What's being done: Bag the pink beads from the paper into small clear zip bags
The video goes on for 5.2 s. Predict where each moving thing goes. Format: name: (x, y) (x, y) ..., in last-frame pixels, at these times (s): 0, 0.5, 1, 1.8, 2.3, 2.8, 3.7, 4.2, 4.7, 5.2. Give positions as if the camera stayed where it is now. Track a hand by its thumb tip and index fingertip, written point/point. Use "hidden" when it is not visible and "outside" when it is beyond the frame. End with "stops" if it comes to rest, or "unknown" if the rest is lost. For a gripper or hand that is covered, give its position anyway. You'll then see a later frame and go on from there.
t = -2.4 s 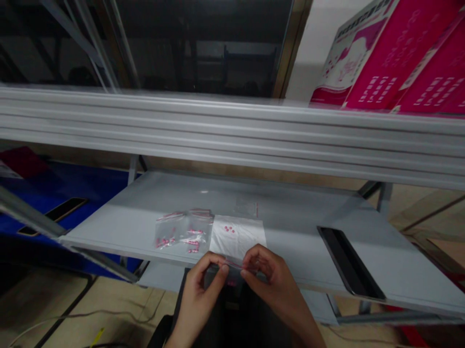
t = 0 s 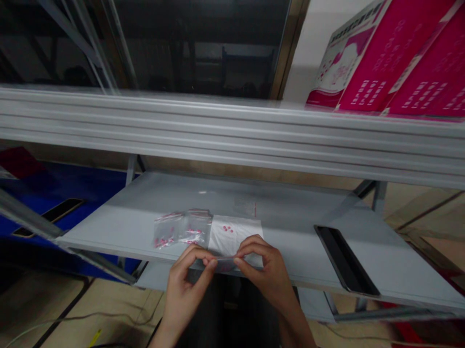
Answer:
small clear zip bag: (227, 264) (226, 269) (176, 261) (173, 229) stops
small clear zip bag: (246, 206) (246, 206) (246, 206) (243, 206) (245, 214) (248, 243) (255, 296) (240, 301) (245, 296) (241, 310)
left hand: (213, 257)/(214, 267) (221, 265)/(225, 270) (163, 255)/(159, 265) (189, 205)/(191, 198) (247, 205)/(244, 200) (226, 240)/(226, 228) (210, 276)/(203, 262) (240, 295)/(237, 317) (234, 310)/(232, 330) (247, 334)/(238, 290)
right hand: (236, 257)/(236, 263) (228, 262)/(228, 268) (186, 251)/(183, 256) (249, 203)/(245, 203) (245, 215)/(243, 211) (254, 242)/(253, 252) (258, 290)/(257, 295) (237, 309)/(240, 317) (242, 306)/(245, 318) (249, 302)/(250, 311)

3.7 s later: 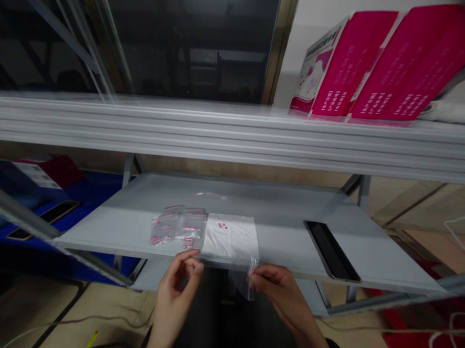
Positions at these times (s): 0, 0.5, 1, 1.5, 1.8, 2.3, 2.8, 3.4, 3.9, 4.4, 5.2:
small clear zip bag: (243, 277) (231, 283) (236, 280) (231, 290) (230, 292) (222, 279) (218, 271) (215, 269) (212, 262) (214, 256) (210, 253)
left hand: (205, 266)/(199, 254) (233, 282)/(230, 303) (228, 297)/(225, 314) (239, 315)/(231, 277) (239, 312)/(236, 272) (236, 296)/(228, 264) (227, 281)/(225, 262) (222, 279)/(222, 265) (222, 275)/(219, 255) (220, 264)/(219, 252) (218, 260)/(218, 250)
right hand: (248, 277)/(249, 282) (230, 295)/(233, 302) (235, 293)/(237, 304) (241, 289)/(242, 296) (243, 288)/(244, 294) (234, 270)/(240, 281) (224, 279)/(217, 284) (232, 265)/(224, 267) (228, 226)/(225, 229) (222, 237)/(219, 239) (218, 248)/(215, 250)

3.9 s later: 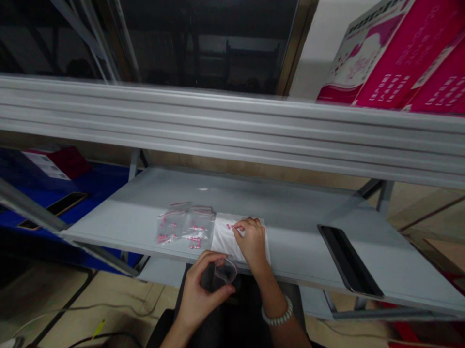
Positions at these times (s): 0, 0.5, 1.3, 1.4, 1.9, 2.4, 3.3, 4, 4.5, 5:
small clear zip bag: (225, 273) (226, 267) (222, 263) (224, 263) (223, 261) (222, 262) (223, 261) (230, 269) (238, 280) (236, 274)
pink beads: (230, 226) (230, 226) (230, 226) (230, 226) (229, 226) (226, 225) (227, 246) hidden hidden hidden
left hand: (232, 282)/(228, 260) (229, 269)/(228, 256) (227, 265)/(227, 254) (226, 264)/(227, 255) (227, 264)/(228, 255) (227, 263)/(227, 253) (227, 263)/(228, 254) (230, 274)/(222, 251) (225, 271)/(222, 285) (222, 266)/(217, 284)
right hand: (236, 227)/(233, 230) (232, 240)/(228, 242) (227, 253)/(224, 255) (229, 241)/(227, 243) (232, 226)/(229, 230) (225, 254)/(223, 253) (228, 244)/(227, 246) (240, 274)/(238, 276) (248, 272)/(251, 265) (252, 263)/(253, 265)

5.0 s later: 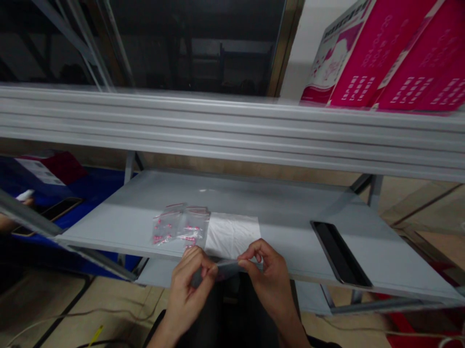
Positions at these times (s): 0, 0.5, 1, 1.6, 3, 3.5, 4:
small clear zip bag: (228, 270) (232, 268) (215, 271) (167, 254) (169, 224) (165, 233) (157, 244)
pile of zip bags with pink beads: (182, 226) (182, 226) (182, 226) (182, 226) (182, 226) (174, 236) (164, 246)
left hand: (214, 263)/(209, 280) (227, 260)/(231, 266) (207, 262)/(211, 272) (159, 246)/(160, 242) (163, 235)/(169, 230) (143, 248)/(142, 255) (153, 251)/(152, 257)
right hand: (243, 259)/(245, 261) (243, 262)/(241, 265) (226, 268)/(217, 268) (177, 244)/(162, 248) (163, 204)/(166, 204) (160, 219)/(161, 216) (146, 229)/(151, 227)

